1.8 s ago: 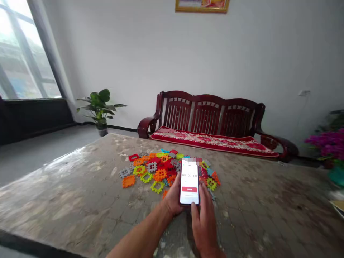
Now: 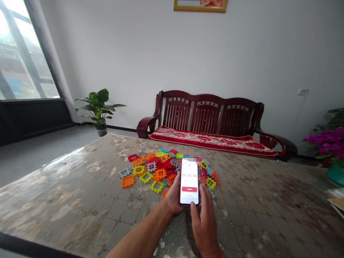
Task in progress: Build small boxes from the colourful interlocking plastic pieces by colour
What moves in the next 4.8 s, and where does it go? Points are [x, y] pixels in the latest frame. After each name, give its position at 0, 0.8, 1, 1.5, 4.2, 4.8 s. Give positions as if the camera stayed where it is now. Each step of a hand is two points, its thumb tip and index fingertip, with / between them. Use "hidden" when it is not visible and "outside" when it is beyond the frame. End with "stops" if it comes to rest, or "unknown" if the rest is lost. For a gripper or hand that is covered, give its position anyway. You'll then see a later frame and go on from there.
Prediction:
left hand: [182, 171]/[199, 178] [182, 171]/[200, 179] [183, 172]/[202, 180] [185, 177]/[200, 180] [137, 161]/[134, 156] [157, 170]/[155, 158]
right hand: [195, 202]/[201, 186] [195, 202]/[202, 186] [193, 202]/[204, 185] [183, 193]/[205, 176] unknown

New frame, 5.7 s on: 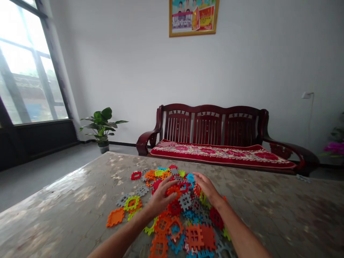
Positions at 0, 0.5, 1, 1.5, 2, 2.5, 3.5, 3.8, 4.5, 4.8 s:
blue frame tile: [190, 178] [190, 178] [190, 178] [190, 178] [197, 179] [191, 183] [202, 194] stops
left hand: [175, 198]/[178, 184] outside/[200, 223] [207, 215]/[207, 203] [205, 177]/[198, 174] [198, 187]/[195, 177] [188, 185]/[190, 182] [179, 197]/[191, 188] [194, 229]/[201, 207] [204, 228]/[211, 226] [195, 199]/[204, 193]
right hand: [194, 178]/[191, 175] [206, 208]/[206, 193] [221, 194]/[216, 191] [229, 195]/[224, 191] [220, 200]/[218, 193] [219, 201]/[216, 196] [224, 200]/[220, 195] [224, 200]/[220, 195] [221, 207]/[214, 192] [224, 198]/[218, 191]

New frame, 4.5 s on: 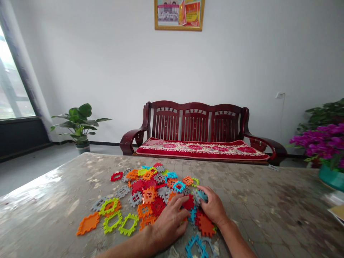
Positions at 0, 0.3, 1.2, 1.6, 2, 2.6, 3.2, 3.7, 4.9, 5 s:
blue frame tile: [179, 187] [180, 187] [182, 187] [192, 183] [188, 187] stops
solid red tile: hidden hidden [197, 211] [197, 211] [197, 211] [197, 211] [197, 211] [197, 211] [197, 193] [197, 193]
left hand: [184, 223]/[191, 219] [177, 195]/[186, 189] [167, 237]/[171, 216] [167, 200]/[176, 194] [171, 207]/[176, 193] [168, 194]/[171, 187] [160, 177]/[161, 172] [160, 202]/[163, 185] [188, 251]/[200, 238] [192, 252]/[204, 245]
right hand: [202, 200]/[196, 187] [204, 192]/[200, 186] [184, 193]/[184, 186] [195, 188]/[192, 186] [198, 189]/[193, 185] [197, 187]/[193, 181] [190, 193]/[186, 188] [203, 188]/[202, 182] [201, 187]/[198, 184] [201, 187]/[198, 184]

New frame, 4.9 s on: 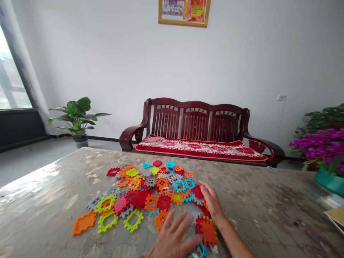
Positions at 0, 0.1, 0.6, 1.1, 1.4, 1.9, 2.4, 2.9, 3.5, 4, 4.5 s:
blue frame tile: [189, 184] [189, 184] [189, 184] [189, 184] [189, 184] [189, 184] [189, 184] [189, 184] [189, 184] [190, 187] [215, 188]
solid red tile: [198, 192] [197, 192] [197, 195] [197, 195] [197, 195] [197, 195] [197, 196] [199, 191] [183, 219] stops
left hand: [187, 249]/[199, 236] [191, 250]/[203, 243] [156, 194]/[156, 181] [161, 193]/[171, 188] [179, 185]/[183, 176] [163, 198]/[168, 195] [162, 201]/[165, 198] [162, 199]/[166, 197] [166, 206]/[174, 200] [170, 213]/[177, 215] [168, 213]/[177, 215]
right hand: [201, 186]/[198, 183] [201, 186]/[198, 183] [204, 186]/[202, 183] [201, 191]/[199, 186] [203, 188]/[200, 185] [200, 191]/[197, 187] [198, 203]/[194, 188] [199, 195]/[197, 184] [193, 190]/[187, 179] [194, 187]/[187, 184] [218, 190]/[214, 186]

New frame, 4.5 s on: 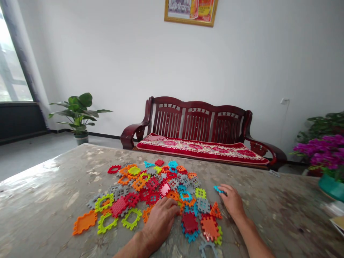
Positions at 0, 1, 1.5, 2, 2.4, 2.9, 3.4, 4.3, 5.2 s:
blue frame tile: [219, 190] [226, 192] [226, 194] [226, 194] [226, 194] [226, 194] [226, 194] hidden hidden
blue frame tile: [185, 196] [185, 196] [185, 196] [185, 196] [186, 195] [186, 196] [197, 183] [225, 193] hidden
right hand: [221, 192]/[217, 188] [222, 193]/[226, 189] [190, 197]/[189, 191] [186, 200]/[186, 192] [187, 200]/[186, 193] [186, 201]/[187, 200] [198, 190]/[200, 189] [224, 196]/[221, 184] [210, 194]/[206, 187]

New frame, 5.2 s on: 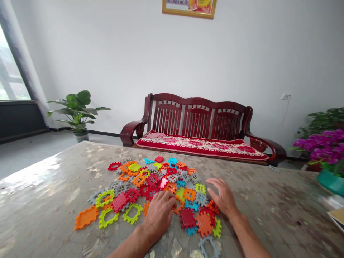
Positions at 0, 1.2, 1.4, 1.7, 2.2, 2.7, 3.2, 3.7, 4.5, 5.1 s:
blue window tile: [191, 206] [191, 206] [191, 206] [191, 206] [191, 206] [191, 206] [188, 204] [189, 207] [196, 189] [195, 189]
orange frame tile: [189, 194] [190, 191] [188, 192] [191, 190] [196, 183] [194, 186] hidden hidden hidden hidden
left hand: [169, 210]/[175, 209] [161, 186]/[161, 187] [158, 184]/[160, 184] [154, 185]/[157, 178] [154, 186]/[163, 175] [150, 183]/[156, 179] [151, 194]/[156, 193] [159, 199]/[161, 190] stops
right hand: [209, 189]/[205, 183] [191, 193]/[187, 191] [191, 193]/[187, 192] [194, 190]/[189, 184] [202, 183]/[199, 175] [201, 186]/[196, 180] [191, 205]/[186, 196] [191, 205]/[185, 201] [198, 191]/[196, 182] [198, 193]/[195, 181]

